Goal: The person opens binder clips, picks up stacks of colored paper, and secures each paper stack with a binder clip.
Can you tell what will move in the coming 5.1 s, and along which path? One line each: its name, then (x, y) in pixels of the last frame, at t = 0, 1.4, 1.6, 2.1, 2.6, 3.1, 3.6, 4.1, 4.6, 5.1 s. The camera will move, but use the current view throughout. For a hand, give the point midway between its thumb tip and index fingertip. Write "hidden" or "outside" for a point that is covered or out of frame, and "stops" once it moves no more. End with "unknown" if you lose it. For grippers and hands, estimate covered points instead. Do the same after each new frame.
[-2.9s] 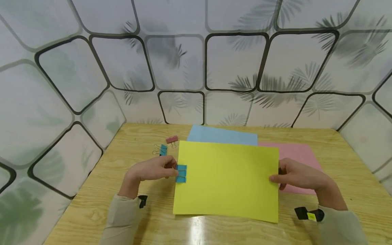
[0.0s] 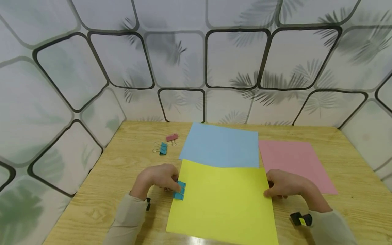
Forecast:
left hand: (177, 188) (180, 181) (180, 181) (180, 180) (179, 181) (179, 181) (180, 180) (180, 183) stops
right hand: (269, 193) (258, 177) (259, 175) (259, 172) (259, 171) (257, 167) (258, 171) (258, 171) (256, 165) (240, 146)

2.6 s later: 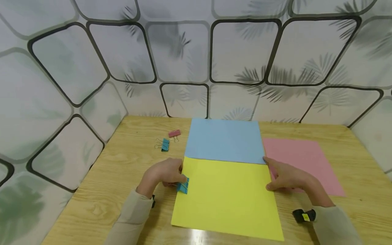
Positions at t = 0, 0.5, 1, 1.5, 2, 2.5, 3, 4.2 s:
left hand: (181, 179) (181, 179) (182, 178) (182, 181) (182, 181) (181, 181) (179, 178) (161, 149)
right hand: (264, 170) (262, 166) (262, 170) (262, 170) (261, 165) (244, 144) (236, 138) (234, 142)

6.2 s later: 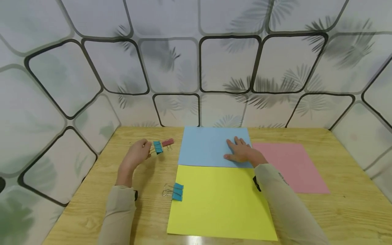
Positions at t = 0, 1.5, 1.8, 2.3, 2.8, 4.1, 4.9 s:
teal binder clip: (158, 147) (148, 132) (145, 132) (145, 135) (150, 135) stops
left hand: (150, 145) (150, 136) (153, 136) (161, 141) (161, 142) (159, 145) (161, 148)

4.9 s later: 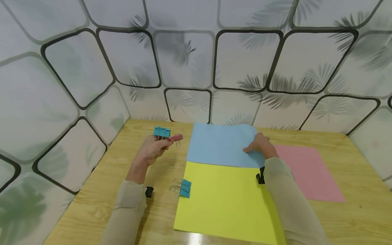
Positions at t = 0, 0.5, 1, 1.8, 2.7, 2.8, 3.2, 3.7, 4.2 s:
blue paper stack: (225, 145) (225, 145) (226, 144) (231, 140) (242, 135) (243, 134) (246, 133) (246, 136) (246, 140)
teal binder clip: (162, 132) (163, 132) (163, 134) (164, 133) (164, 134) (164, 134) (165, 136) (170, 142) (174, 148)
left hand: (171, 143) (171, 145) (173, 144) (173, 145) (171, 146) (171, 146) (172, 148) (174, 156) (174, 161)
right hand: (252, 142) (254, 140) (252, 137) (257, 133) (272, 134) (274, 134) (275, 132) unknown

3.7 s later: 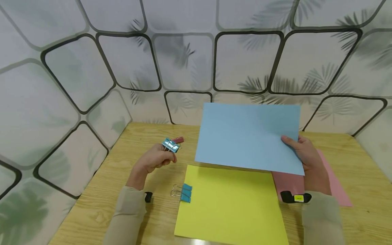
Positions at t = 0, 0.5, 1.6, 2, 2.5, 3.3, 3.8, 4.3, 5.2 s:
blue paper stack: (247, 140) (247, 144) (239, 155) (239, 157) (240, 156) (239, 158) (241, 155) (238, 145) (245, 136)
teal binder clip: (171, 145) (175, 151) (179, 157) (180, 160) (182, 162) (184, 166) (185, 160) (182, 144) (186, 129)
left hand: (175, 159) (175, 165) (172, 169) (171, 170) (173, 173) (173, 175) (181, 171) (176, 146) (178, 128)

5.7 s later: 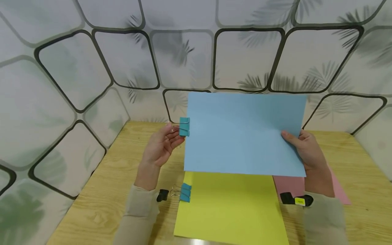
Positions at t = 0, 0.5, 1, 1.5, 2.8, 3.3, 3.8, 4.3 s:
blue paper stack: (244, 133) (244, 134) (244, 135) (244, 134) (232, 137) (229, 136) stops
right hand: (282, 130) (282, 131) (282, 131) (281, 131) (270, 142) stops

